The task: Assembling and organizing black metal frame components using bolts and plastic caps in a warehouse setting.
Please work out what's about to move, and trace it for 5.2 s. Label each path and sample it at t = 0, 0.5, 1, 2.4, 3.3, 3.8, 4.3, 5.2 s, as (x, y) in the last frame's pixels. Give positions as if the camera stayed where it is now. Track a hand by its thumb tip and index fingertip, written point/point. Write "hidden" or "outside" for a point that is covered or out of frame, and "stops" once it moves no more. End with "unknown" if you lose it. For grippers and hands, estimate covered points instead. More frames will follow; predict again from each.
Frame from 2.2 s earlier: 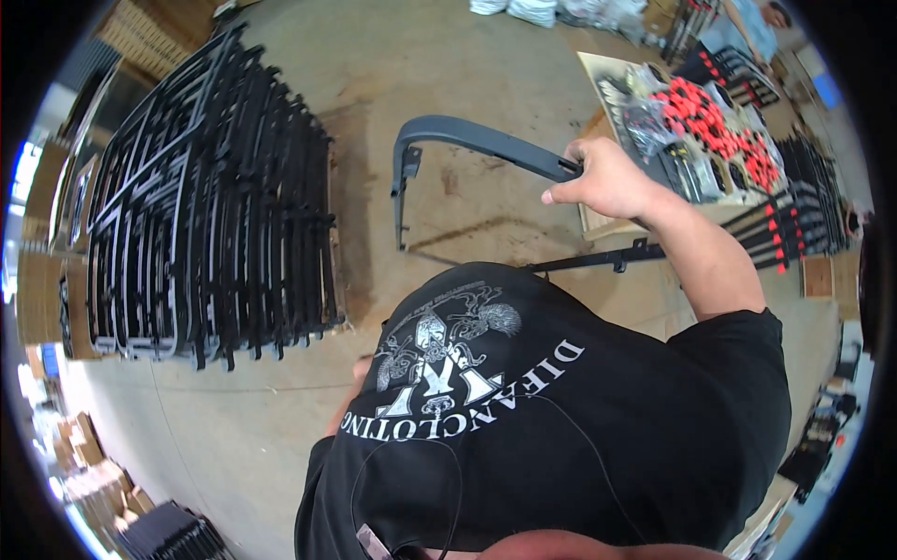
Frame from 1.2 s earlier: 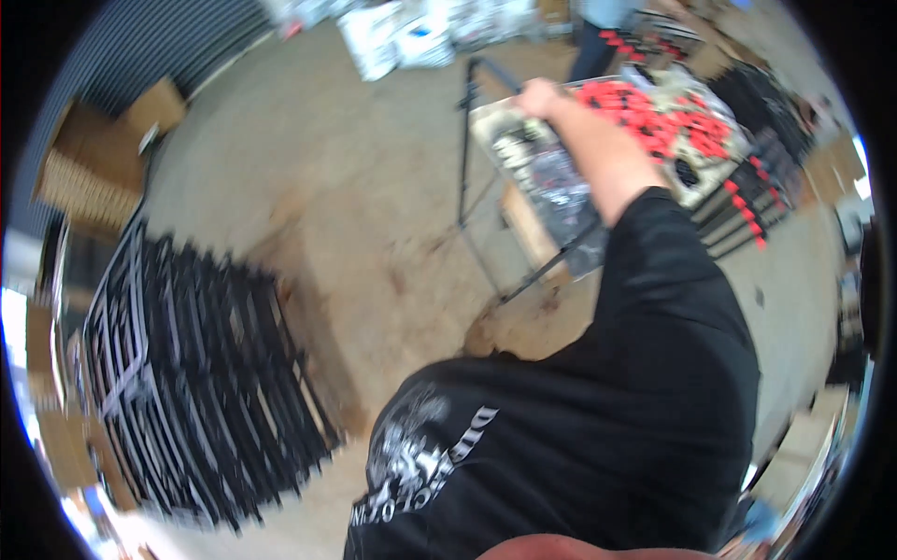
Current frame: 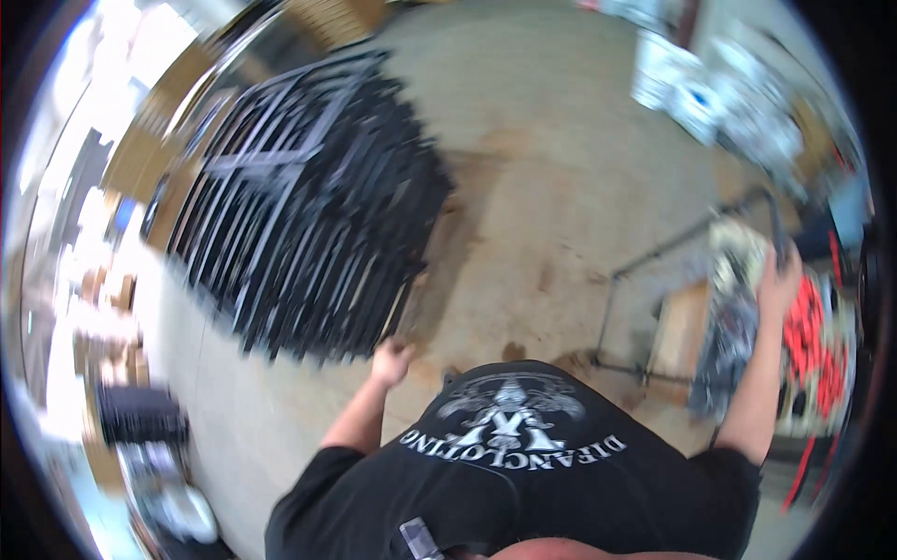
black metal frame: (287, 112) (287, 112) (287, 112) (243, 126) (477, 131) (637, 213) (648, 437) (707, 295)
left hand: (409, 348)/(401, 347) (251, 282)/(237, 288) (265, 288)/(247, 299) (264, 285)/(244, 281) (255, 123)/(260, 134) outside (674, 252)/(679, 242) (420, 306)/(415, 303)
right hand: (767, 250)/(781, 245) (514, 328)/(518, 325) (397, 165)/(399, 169) (326, 86)/(334, 109) (711, 399)/(697, 399) (601, 432)/(598, 434) (646, 459)/(692, 471) (714, 268)/(712, 273)

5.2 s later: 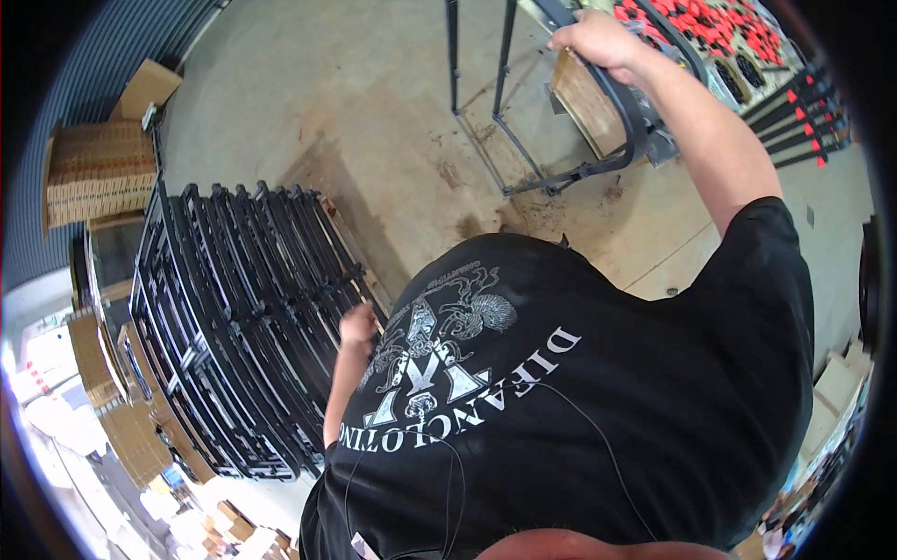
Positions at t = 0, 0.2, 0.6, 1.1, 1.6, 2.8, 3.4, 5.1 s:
black metal frame: (547, 91) (564, 92) (585, 73) (573, 79) stops
black metal frame: (175, 329) (175, 329) (175, 329) (175, 329) (175, 329) (198, 295) (202, 236) (556, 172)
left hand: (378, 310)/(373, 311) (387, 373)/(381, 373) (408, 345)/(406, 348) (250, 389)/(243, 395) (252, 446)/(248, 457) (223, 423)/(232, 421) (289, 351)/(290, 347) (396, 319)/(400, 322)
right hand: (563, 41)/(568, 47) (557, 31)/(565, 38) outside (469, 196)/(469, 185) (353, 264)/(355, 253) (247, 203)/(251, 200) (186, 141)/(192, 126) (524, 74)/(528, 72)

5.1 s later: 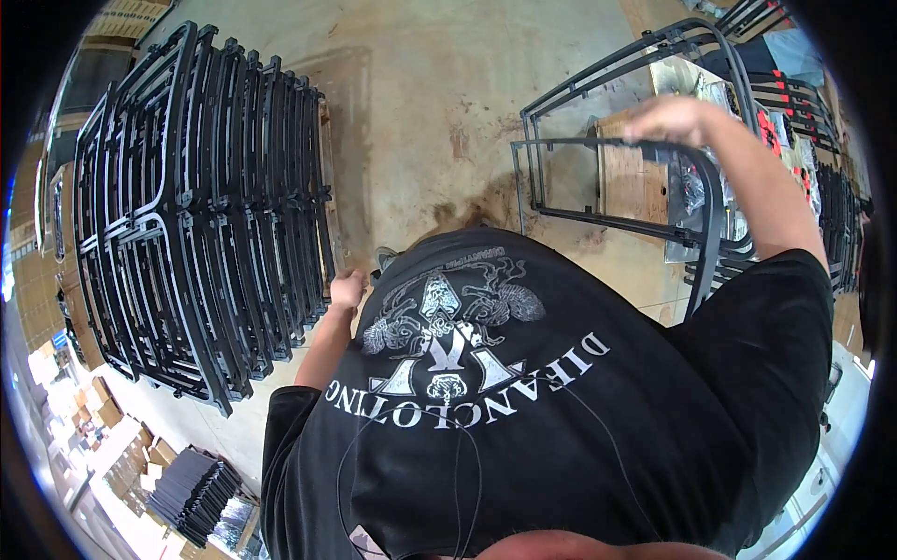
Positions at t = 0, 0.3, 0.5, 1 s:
black metal frame: (617, 231) (618, 159) (622, 149) (648, 158)
left hand: (360, 273)/(362, 276) (364, 290)/(370, 293) (367, 286)/(367, 289) (375, 249)/(376, 251)
right hand: (640, 133)/(630, 124) (703, 145)/(705, 146) (687, 225)/(704, 212) (710, 219)/(712, 212)

